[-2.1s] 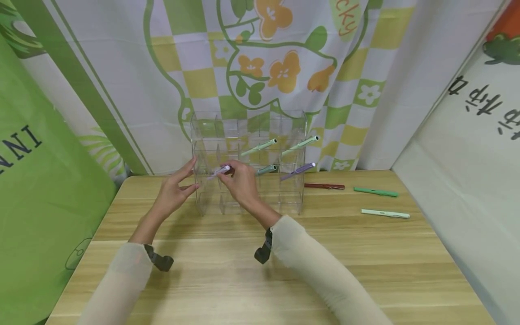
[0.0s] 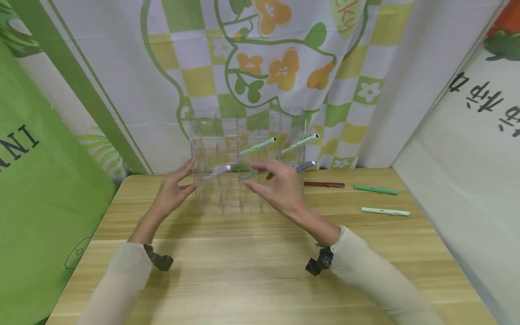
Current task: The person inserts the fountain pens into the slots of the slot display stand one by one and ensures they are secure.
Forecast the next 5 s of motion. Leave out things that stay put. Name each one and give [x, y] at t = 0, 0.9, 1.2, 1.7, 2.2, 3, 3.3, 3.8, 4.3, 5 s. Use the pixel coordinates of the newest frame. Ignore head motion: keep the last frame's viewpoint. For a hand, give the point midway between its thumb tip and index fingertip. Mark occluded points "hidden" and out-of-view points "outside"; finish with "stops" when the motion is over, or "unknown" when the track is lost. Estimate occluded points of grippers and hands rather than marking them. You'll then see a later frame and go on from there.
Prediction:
right hand: [251, 175] [294, 191] [311, 193] [328, 201] [347, 205] [380, 208] [387, 210] [390, 213] stops

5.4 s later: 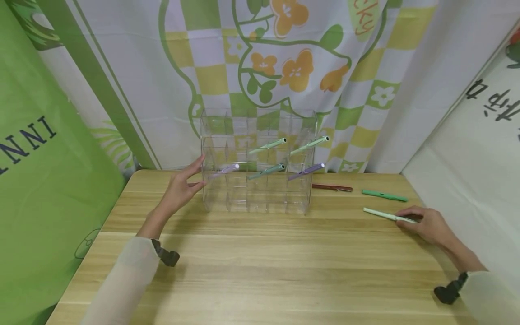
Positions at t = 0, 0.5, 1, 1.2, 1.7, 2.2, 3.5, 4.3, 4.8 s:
pale mint fountain pen: [390, 216] [389, 212] [383, 207] [379, 205] [367, 200] [350, 197] [318, 195] [308, 197] [305, 200]
right hand: [398, 218] [399, 212] [393, 207] [391, 206] [379, 202] [363, 199] [329, 197] [316, 197] [312, 200]

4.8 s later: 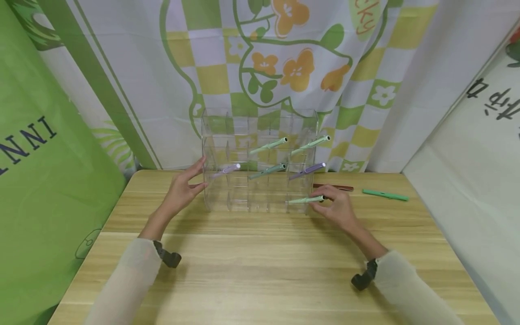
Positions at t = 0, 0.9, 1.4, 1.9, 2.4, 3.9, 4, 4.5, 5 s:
right hand: [313, 199] [318, 199] [331, 199] [341, 195] [342, 192] stops

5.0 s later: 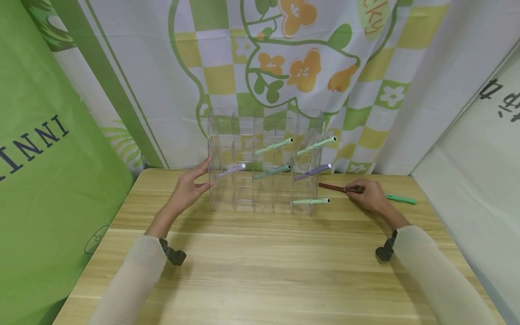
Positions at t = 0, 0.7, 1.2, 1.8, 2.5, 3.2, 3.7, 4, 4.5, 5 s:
dark red fountain pen: [340, 188] [347, 189] [352, 191] [357, 191] [362, 200] [363, 211] [353, 219] [343, 224] [326, 222] [309, 216]
right hand: [349, 191] [353, 190] [357, 190] [364, 190] [372, 200] [374, 213] [367, 221] [357, 226] [340, 226] [321, 219]

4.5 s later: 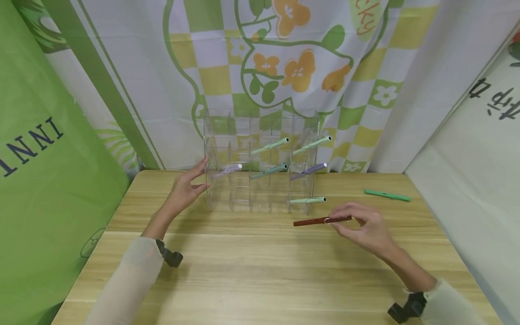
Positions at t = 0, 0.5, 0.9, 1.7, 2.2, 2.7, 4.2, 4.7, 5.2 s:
dark red fountain pen: [323, 220] [305, 215] [292, 207] [275, 197] [269, 197] stops
right hand: [336, 224] [317, 218] [302, 209] [284, 198] [277, 198] [275, 199] [279, 196] [296, 196] [319, 196]

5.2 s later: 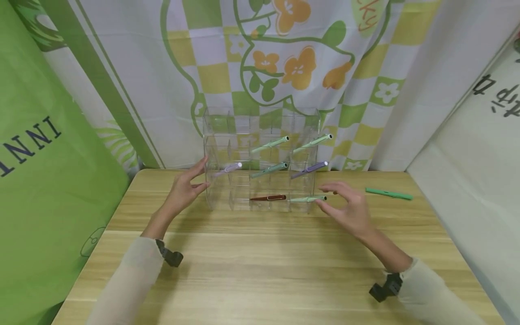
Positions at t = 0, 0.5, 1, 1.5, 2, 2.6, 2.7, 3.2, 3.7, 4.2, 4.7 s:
right hand: [320, 195] [343, 193] [358, 196] [372, 196] [385, 194] [393, 197] [394, 197] [395, 198] stops

